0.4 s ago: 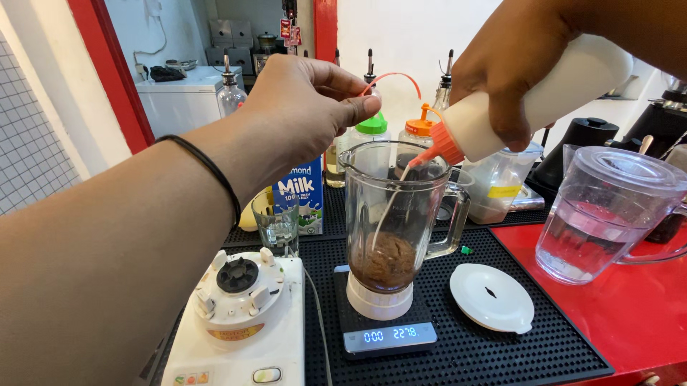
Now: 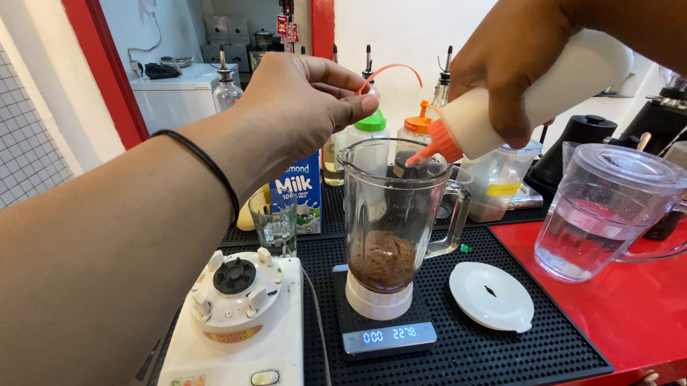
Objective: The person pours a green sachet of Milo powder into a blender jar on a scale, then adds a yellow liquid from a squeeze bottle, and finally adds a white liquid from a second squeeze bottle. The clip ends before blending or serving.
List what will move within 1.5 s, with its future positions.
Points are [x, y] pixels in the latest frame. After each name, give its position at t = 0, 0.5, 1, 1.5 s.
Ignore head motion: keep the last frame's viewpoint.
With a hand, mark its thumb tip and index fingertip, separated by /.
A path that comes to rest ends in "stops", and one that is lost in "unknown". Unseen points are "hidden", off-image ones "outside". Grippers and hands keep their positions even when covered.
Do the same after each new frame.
white squeeze bottle with red nozzle: [526, 96] [523, 102] [514, 104] [494, 126]
left hand: [377, 104]/[366, 94] [375, 106]/[364, 101] [372, 112]/[362, 108] [372, 112]/[364, 109]
right hand: [525, 152]/[489, 134] [516, 157]/[477, 139] [513, 158]/[470, 142] [482, 165]/[450, 133]

